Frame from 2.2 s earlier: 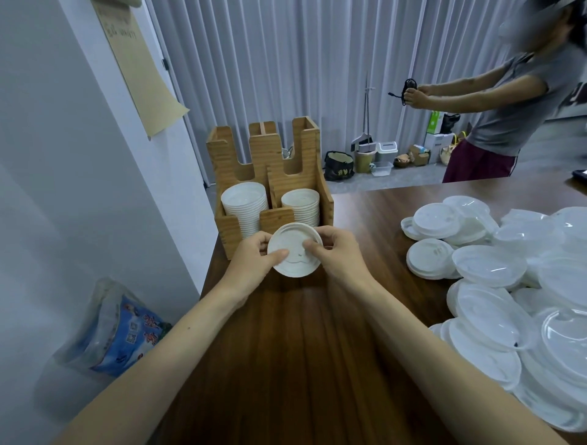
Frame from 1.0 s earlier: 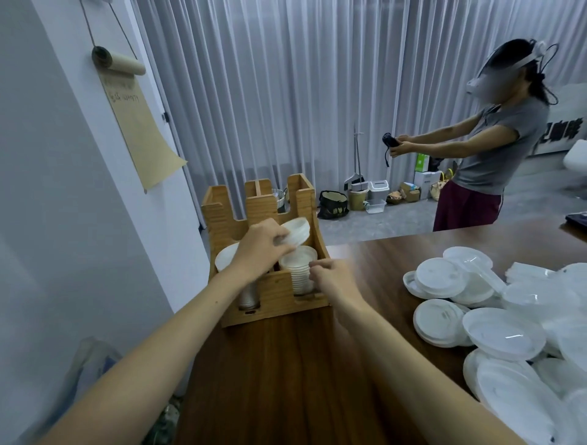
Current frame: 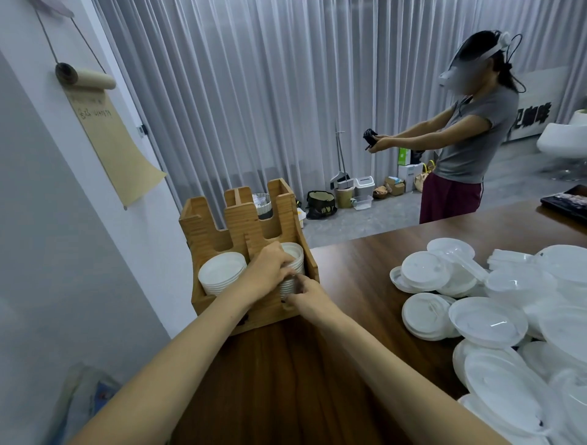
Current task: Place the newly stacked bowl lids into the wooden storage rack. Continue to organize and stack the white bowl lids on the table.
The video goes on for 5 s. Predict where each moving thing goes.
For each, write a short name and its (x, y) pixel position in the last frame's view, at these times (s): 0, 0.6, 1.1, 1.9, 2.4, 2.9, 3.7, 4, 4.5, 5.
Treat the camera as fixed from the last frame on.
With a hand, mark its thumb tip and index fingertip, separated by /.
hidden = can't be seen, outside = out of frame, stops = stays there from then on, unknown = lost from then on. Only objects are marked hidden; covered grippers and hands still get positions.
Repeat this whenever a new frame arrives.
translucent white lid: (510, 390) (510, 390) (510, 390) (510, 390) (494, 376) (378, 359) (297, 402) stops
translucent white lid: hidden hidden hidden hidden hidden (443, 358) (355, 346) (351, 338) (284, 346) (285, 381)
left hand: (294, 266)/(290, 266) (293, 267)/(286, 276) (275, 245)/(281, 241) (447, 329)/(440, 310) (441, 354)/(452, 336) (343, 347)/(353, 332) (280, 357)/(276, 339) (308, 349)/(309, 328) (294, 368)/(290, 362) (301, 407)/(301, 398)
right hand: (281, 291)/(281, 275) (285, 299)/(287, 280) (289, 300)/(291, 278) (458, 323)/(456, 304) (543, 363)/(575, 326) (413, 365)/(426, 326) (355, 363)/(362, 352) (366, 347)/(355, 336) (316, 350)/(311, 325) (319, 373)/(314, 355)

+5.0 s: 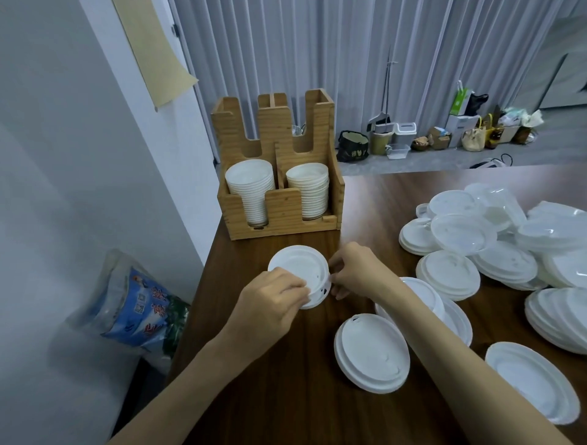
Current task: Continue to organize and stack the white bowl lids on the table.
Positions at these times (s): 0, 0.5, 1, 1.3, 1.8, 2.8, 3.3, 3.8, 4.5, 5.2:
translucent white lid: (298, 271) (303, 281) (302, 282) (299, 275) (312, 277) (312, 277) hidden hidden hidden hidden
translucent white lid: (374, 348) (374, 348) (374, 348) (374, 348) (368, 332) (299, 255) (310, 267) (310, 270) (308, 270) (304, 271)
small white lid: hidden hidden hidden hidden hidden (361, 336) (361, 336) (361, 336) (361, 336) (343, 290)
left hand: (308, 298)/(308, 293) (311, 307)/(313, 301) (312, 307)/(311, 304) (308, 305)/(309, 293) (320, 299)/(319, 289) (307, 275)/(313, 260) (316, 289)/(323, 279) (317, 292)/(323, 282) (321, 293)/(320, 285) (318, 293)/(324, 275)
right hand: (328, 279)/(326, 265) (328, 285)/(322, 271) (324, 276)/(319, 270) (317, 282)/(325, 275) (357, 379)/(318, 304) (339, 262)/(334, 251) (342, 262)/(336, 272) (336, 259)/(331, 269) (329, 268)/(333, 278) (327, 309)/(325, 272)

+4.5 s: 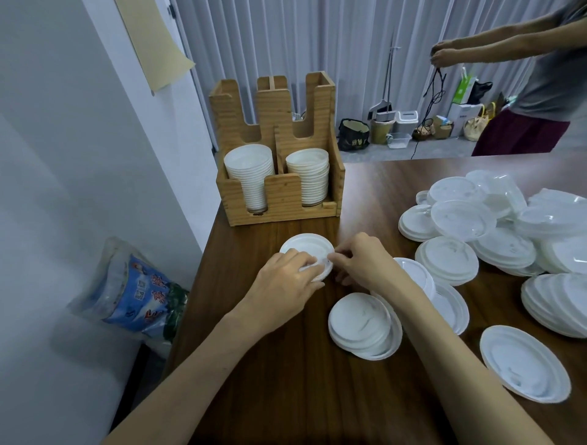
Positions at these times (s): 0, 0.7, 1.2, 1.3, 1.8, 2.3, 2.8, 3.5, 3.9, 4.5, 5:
small white lid: (359, 319) (342, 274) (350, 271) (350, 280) (347, 293) (323, 301) (333, 311) stops
translucent white lid: (408, 280) (408, 280) (408, 280) (408, 280) (408, 280) (408, 280) (408, 280) (408, 280) (389, 281) (352, 243) (305, 227)
left hand: (320, 277)/(320, 270) (317, 278)/(323, 260) (333, 265)/(329, 238) (336, 263)/(334, 254) (328, 280)/(331, 254) (304, 288)/(307, 267) (316, 293)/(319, 278) (325, 287)/(312, 263) (354, 315)/(342, 313) (330, 244)/(341, 253) (298, 233)/(301, 218)
right hand: (328, 253)/(333, 264) (326, 293)/(325, 257) (353, 215)/(336, 249) (356, 224)/(339, 254) (387, 308)/(402, 311) (363, 299)/(359, 298) (352, 293)/(355, 305) (359, 269)/(366, 275) (359, 283)/(377, 239) (326, 254)/(353, 192) (322, 247)/(333, 192)

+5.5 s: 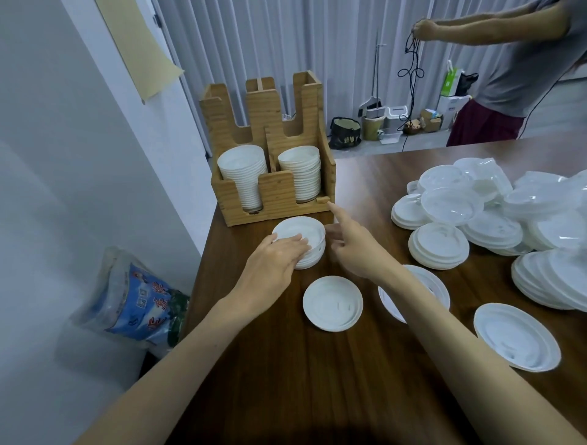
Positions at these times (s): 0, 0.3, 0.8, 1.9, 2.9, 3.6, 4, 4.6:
translucent white lid: (415, 293) (415, 293) (415, 293) (367, 246) (303, 235) (302, 239) (287, 224) (298, 233)
left hand: (296, 253)/(308, 240) (293, 257)/(307, 244) (294, 263)/(307, 252) (354, 255)/(352, 229) (298, 255)/(310, 239) (308, 257)/(313, 248) (290, 251)/(299, 235) (303, 258)/(310, 248)
right hand: (332, 246)/(327, 199) (329, 247)/(327, 200) (326, 251)/(320, 206) (379, 215)/(366, 214) (331, 236)/(326, 227) (328, 242)/(321, 234) (326, 228)/(324, 227) (321, 243)/(319, 234)

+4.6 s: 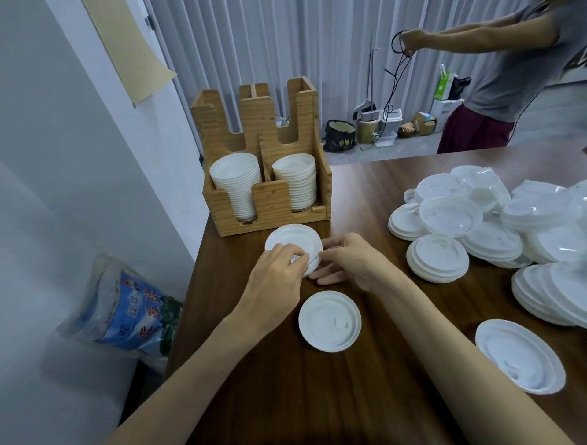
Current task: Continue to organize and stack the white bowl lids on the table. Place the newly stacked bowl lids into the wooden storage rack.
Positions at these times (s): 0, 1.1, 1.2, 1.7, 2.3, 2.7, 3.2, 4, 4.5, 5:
translucent white lid: (293, 246) (292, 252) (292, 251) (266, 216) (226, 160) (226, 151) (231, 152) (232, 149) (231, 154) (229, 154)
left hand: (298, 271)/(305, 261) (301, 276)/(306, 255) (294, 280)/(303, 260) (274, 242)/(278, 222) (226, 187)/(230, 168) (229, 166)/(230, 150) (238, 165)/(239, 151) (237, 162)/(244, 148) (233, 172)/(238, 160) (283, 169)/(287, 159)
right hand: (317, 256)/(315, 245) (315, 244)/(308, 255) (313, 244)/(310, 256) (285, 211)/(288, 213) (264, 157)/(259, 168) (256, 179)/(251, 179) (252, 181)/(247, 175) (252, 186)/(247, 175) (253, 186)/(248, 174) (304, 183)/(294, 176)

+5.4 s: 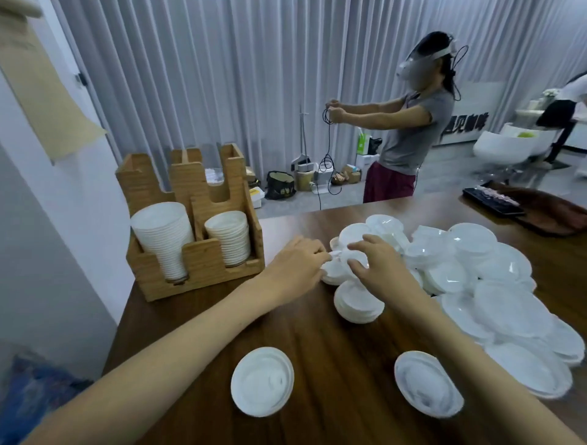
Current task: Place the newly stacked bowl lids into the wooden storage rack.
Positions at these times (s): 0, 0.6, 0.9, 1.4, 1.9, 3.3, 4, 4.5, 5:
translucent white lid: (349, 261) (337, 261) (286, 300) (274, 318) stops
small white lid: (360, 297) (359, 299) (353, 300) (310, 288) (273, 312) (261, 384) (256, 359) stops
small white lid: hidden hidden hidden (357, 307) (357, 307) (357, 307) (354, 307) (318, 291) (252, 310)
left hand: (323, 265)/(330, 253) (313, 285)/(320, 285) (265, 325)/(270, 322) (299, 292)/(309, 305) (251, 343)/(260, 327) (252, 422)/(262, 406) (261, 392)/(260, 368) (264, 338)/(264, 318) (232, 310)/(245, 290)
right hand: (349, 259)/(346, 243) (339, 305)/(359, 277) (329, 321)/(342, 281) (283, 305)/(310, 246) (289, 326)/(291, 296) (284, 349)/(276, 364) (330, 321)/(345, 315) (311, 307)/(315, 309) (258, 311)/(263, 293)

